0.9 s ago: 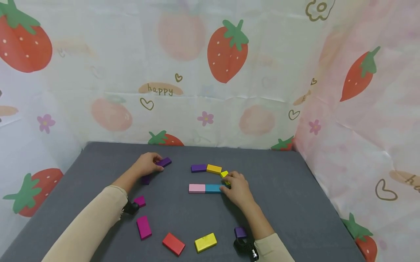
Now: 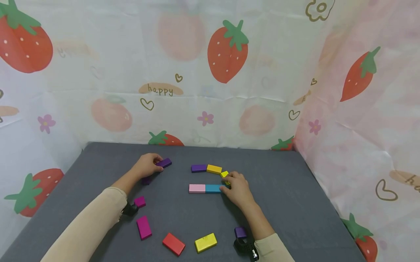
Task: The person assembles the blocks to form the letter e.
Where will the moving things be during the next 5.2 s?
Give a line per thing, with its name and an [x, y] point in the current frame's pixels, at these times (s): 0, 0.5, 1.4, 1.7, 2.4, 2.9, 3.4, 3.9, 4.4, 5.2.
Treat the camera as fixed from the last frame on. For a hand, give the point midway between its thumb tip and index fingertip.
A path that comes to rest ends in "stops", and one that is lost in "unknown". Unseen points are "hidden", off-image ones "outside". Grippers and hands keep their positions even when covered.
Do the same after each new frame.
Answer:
purple rectangular block: [164, 163] [167, 162] [179, 169] [181, 171] [183, 173] stops
left hand: [164, 162] [167, 162] [179, 168] [180, 169] stops

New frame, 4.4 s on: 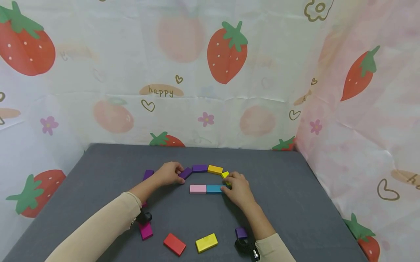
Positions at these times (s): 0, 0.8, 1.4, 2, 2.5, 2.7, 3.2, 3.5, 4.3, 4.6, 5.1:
purple rectangular block: [148, 174] [148, 174] [148, 174] [148, 174] [147, 178] [147, 177] [147, 178] [147, 179] [151, 179] [155, 181] [162, 184]
left hand: [183, 173] [183, 172] [170, 163] [153, 166] [151, 171] [151, 172] [152, 173] [152, 173] [156, 173] [159, 174] [166, 178]

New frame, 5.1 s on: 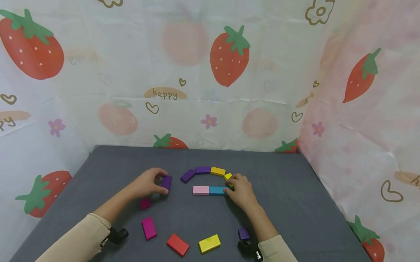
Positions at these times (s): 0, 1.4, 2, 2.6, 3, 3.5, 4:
purple rectangular block: [166, 183] [179, 189] stops
left hand: [169, 179] [181, 185] stops

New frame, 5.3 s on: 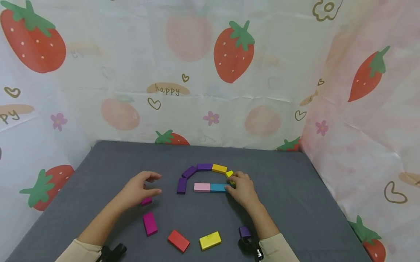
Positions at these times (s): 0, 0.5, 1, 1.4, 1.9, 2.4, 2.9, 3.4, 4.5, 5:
small magenta block: [146, 201] [146, 201] [146, 199] [146, 199] [146, 199] [146, 199] [151, 194] [158, 187] [182, 180] [187, 183]
left hand: [162, 180] [154, 185] [151, 192] [150, 194] [151, 194] [151, 194] [156, 189] [161, 184] [184, 178] [189, 179]

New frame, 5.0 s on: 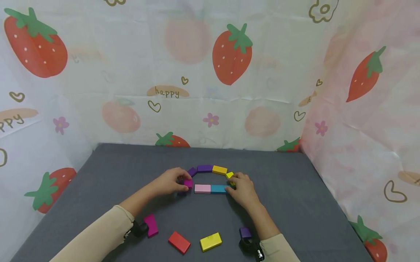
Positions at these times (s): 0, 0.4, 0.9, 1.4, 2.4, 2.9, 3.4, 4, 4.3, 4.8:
left hand: [189, 181] [190, 181] [191, 182] [192, 183] [191, 184] [191, 181] [192, 176] [180, 178] [171, 183] [159, 195]

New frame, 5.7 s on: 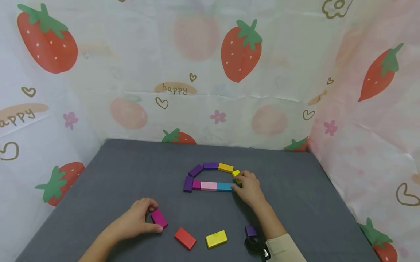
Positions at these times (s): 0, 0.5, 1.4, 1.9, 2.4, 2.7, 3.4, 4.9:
long magenta block: [159, 220] [159, 219] [160, 215] [163, 208] [173, 194] [182, 194] [188, 201] [190, 201]
left hand: [161, 212] [162, 214] [163, 210] [166, 203] [175, 191] [183, 190] [188, 196] [189, 196]

